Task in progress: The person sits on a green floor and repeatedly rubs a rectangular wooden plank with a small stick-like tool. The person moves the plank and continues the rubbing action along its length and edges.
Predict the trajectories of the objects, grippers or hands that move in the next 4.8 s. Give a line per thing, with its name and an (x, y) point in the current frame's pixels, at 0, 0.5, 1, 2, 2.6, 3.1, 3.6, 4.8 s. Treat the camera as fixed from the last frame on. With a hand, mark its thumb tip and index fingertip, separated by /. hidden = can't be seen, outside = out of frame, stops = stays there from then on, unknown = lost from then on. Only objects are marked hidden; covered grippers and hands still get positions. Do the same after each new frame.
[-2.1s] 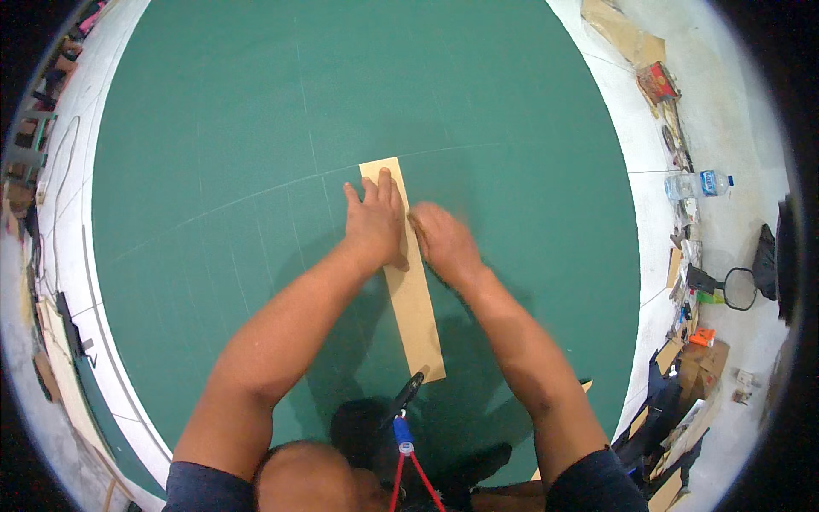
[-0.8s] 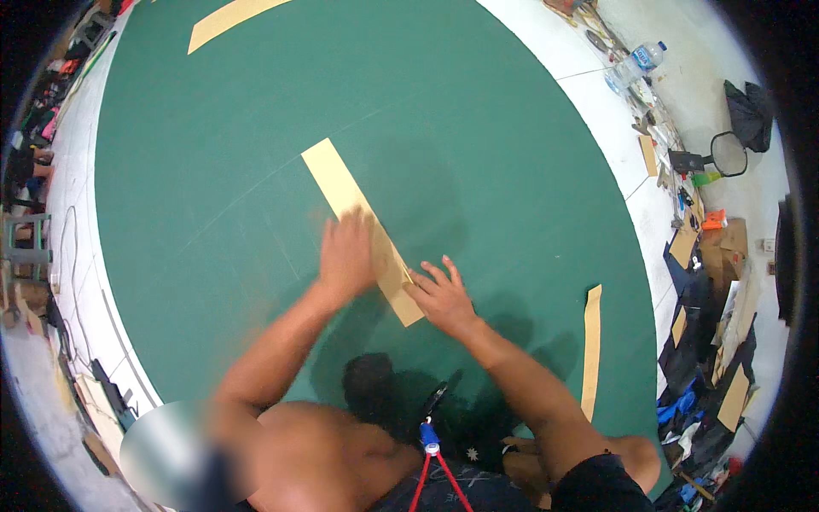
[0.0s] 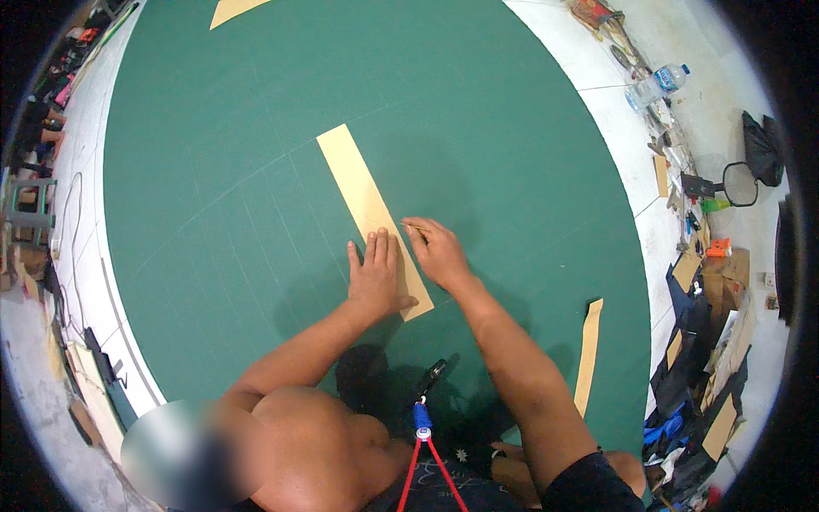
wide tan rectangular plank: (375, 218) (375, 218) (375, 218) (352, 200) (407, 213) stops
small thin stick tool: (409, 225) (408, 255) (435, 312) (484, 269) (454, 285) (456, 278) stops
left hand: (409, 304)/(389, 238) (411, 302)/(391, 236) (410, 304)/(388, 235) (353, 215)/(333, 178) (396, 201)/(378, 166) (378, 176)/(362, 139) (378, 176)/(360, 139) (382, 189)/(356, 134)
right hand: (410, 230)/(406, 222) (419, 268)/(412, 256) (441, 321)/(432, 309) (477, 273)/(473, 264) (438, 305)/(441, 291) (442, 298)/(444, 285) stops

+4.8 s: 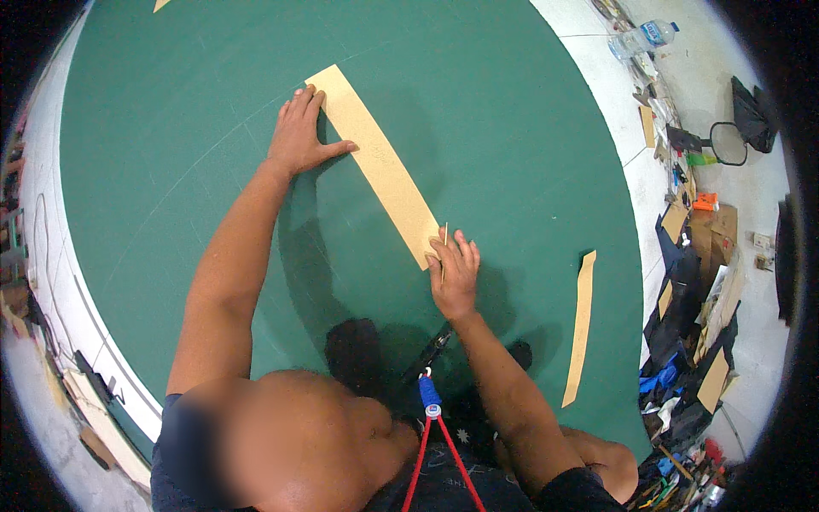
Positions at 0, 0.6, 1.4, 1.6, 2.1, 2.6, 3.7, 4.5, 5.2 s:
small thin stick tool: (445, 237) (445, 237) (384, 76) (358, 63) (360, 92) (367, 103) (423, 226) (427, 183) (454, 255)
left hand: (352, 147)/(318, 91) (352, 152)/(326, 94) (367, 164)/(339, 93) (365, 165)/(339, 94) unknown
right hand: (429, 258)/(433, 241) (428, 260)/(432, 243) (372, 75)/(371, 74) (350, 65)/(348, 65) (365, 98)/(360, 92) (371, 118)/(367, 111) (426, 253)/(417, 237) (421, 185)/(417, 178) (457, 265)/(454, 254)

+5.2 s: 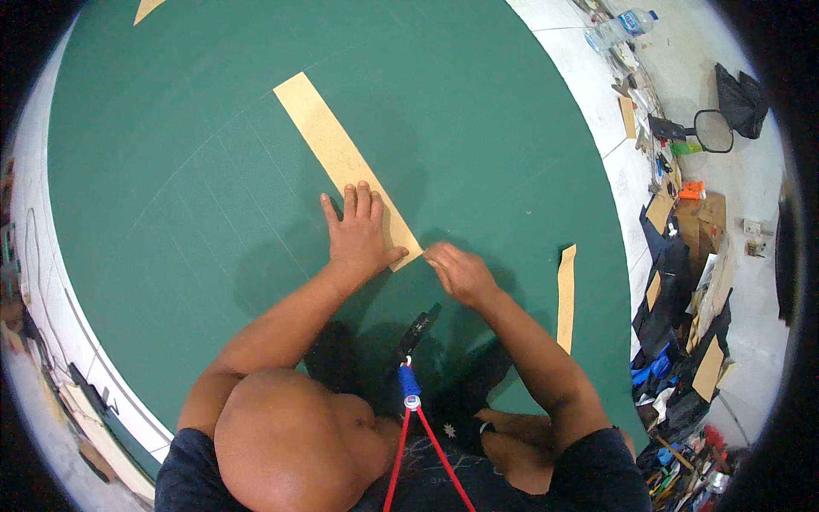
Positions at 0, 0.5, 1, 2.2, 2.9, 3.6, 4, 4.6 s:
wide tan rectangular plank: (348, 166) (348, 166) (345, 168) (445, 209) (420, 211) (382, 156) (382, 151) (378, 150)
small thin stick tool: (427, 255) (357, 149) (512, 154) (467, 180) (512, 219) (467, 200) (454, 221) (451, 225)
left hand: (400, 252)/(371, 193) (401, 252)/(374, 193) (362, 203)/(357, 163) (413, 233)/(408, 200) (377, 208)/(353, 177) (372, 151)/(342, 108) (346, 124)/(324, 90) (341, 124)/(318, 90)
right hand: (431, 264)/(427, 254) (362, 159)/(359, 151) (514, 165)/(515, 156) (479, 211)/(473, 205) (519, 243)/(516, 236) (455, 236)/(453, 217) (437, 247)/(435, 225) (433, 248)/(432, 229)

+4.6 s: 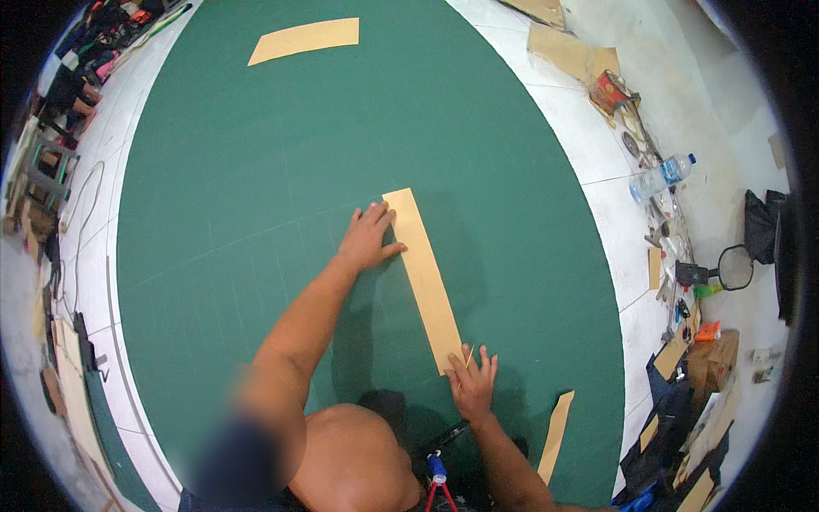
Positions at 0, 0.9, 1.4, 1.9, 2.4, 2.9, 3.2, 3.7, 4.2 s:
small thin stick tool: (470, 357) (468, 356) (467, 357) (466, 357) (480, 335) (434, 196) (427, 188) (432, 259) hidden
left hand: (402, 248)/(391, 210) (402, 253)/(388, 204) (401, 254)/(388, 204) (397, 258)/(393, 212) (414, 276)/(406, 211) stops
right hand: (449, 373)/(453, 357) (447, 372)/(448, 356) (445, 373)/(447, 358) (443, 373)/(445, 357) (463, 354)/(466, 336) (429, 195)/(430, 189) (422, 188)/(422, 186) (437, 263)/(433, 255) (427, 246)/(422, 238)

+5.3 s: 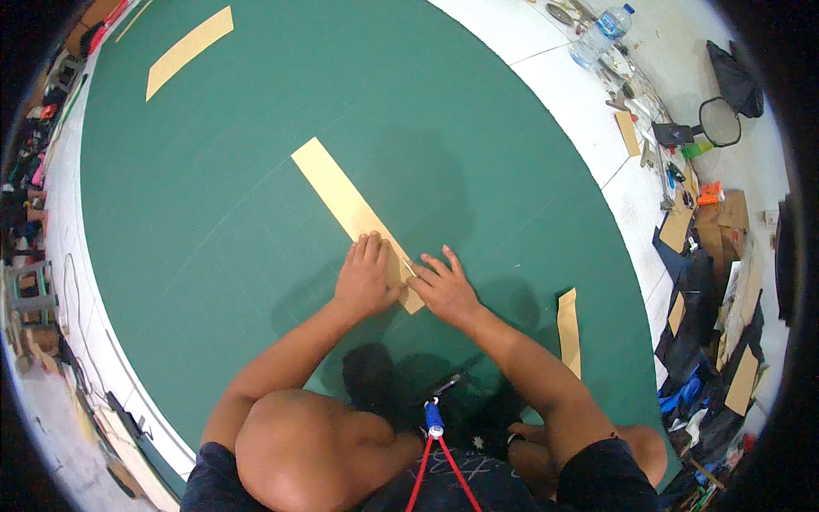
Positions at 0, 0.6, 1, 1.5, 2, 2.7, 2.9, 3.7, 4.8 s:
wide tan rectangular plank: (361, 221) (361, 221) (361, 221) (361, 221) (361, 221) (395, 216) (395, 208) (413, 224) (411, 224)
small thin stick tool: (411, 268) (415, 249) (409, 265) (435, 298) (379, 210) (445, 256) (429, 274) (470, 265) (581, 198)
left hand: (400, 285)/(382, 240) (414, 297)/(384, 245) (412, 294)/(384, 241) (413, 294)/(383, 241) (410, 293)/(384, 240) (401, 249)/(381, 235) (403, 247)/(396, 236) (253, 430)/(242, 438) (281, 409)/(266, 422)
right hand: (420, 290)/(411, 278) (410, 250)/(407, 243) (421, 276)/(411, 267) (441, 302)/(433, 295) (386, 217)/(382, 210) (436, 281)/(436, 267) (423, 297)/(423, 279) (463, 288)/(464, 266) (584, 207)/(577, 200)

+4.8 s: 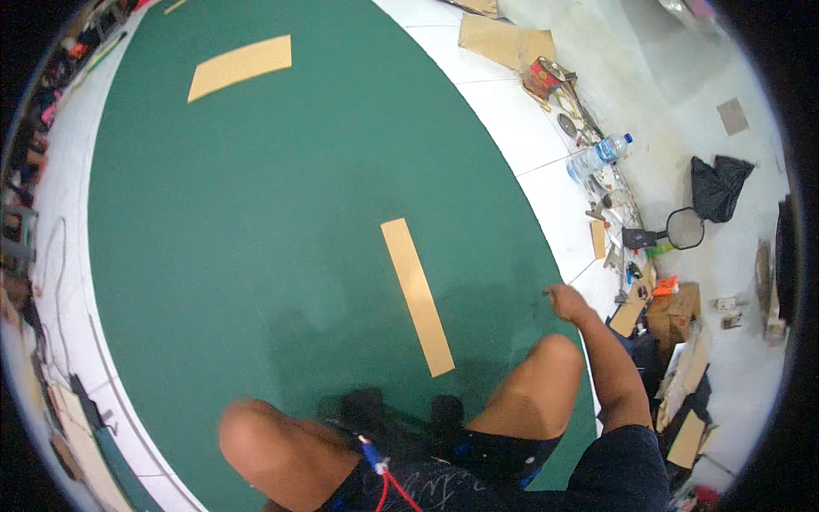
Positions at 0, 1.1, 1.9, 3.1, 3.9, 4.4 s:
wide tan rectangular plank: (417, 297) (417, 297) (411, 284) (402, 278) (405, 281) (397, 279)
small thin stick tool: (546, 292) hidden (441, 351) (442, 350) (446, 350) (457, 349)
left hand: (261, 433)/(244, 442) (144, 285)/(137, 259) (379, 313)/(367, 288) (378, 264)/(364, 226) (339, 287)/(330, 263) (377, 265)/(364, 226)
right hand: (548, 299)/(543, 293) (487, 337)/(488, 328) (432, 347)/(434, 330) (436, 350)/(441, 333) (438, 347)/(444, 330) (447, 346)/(453, 332)

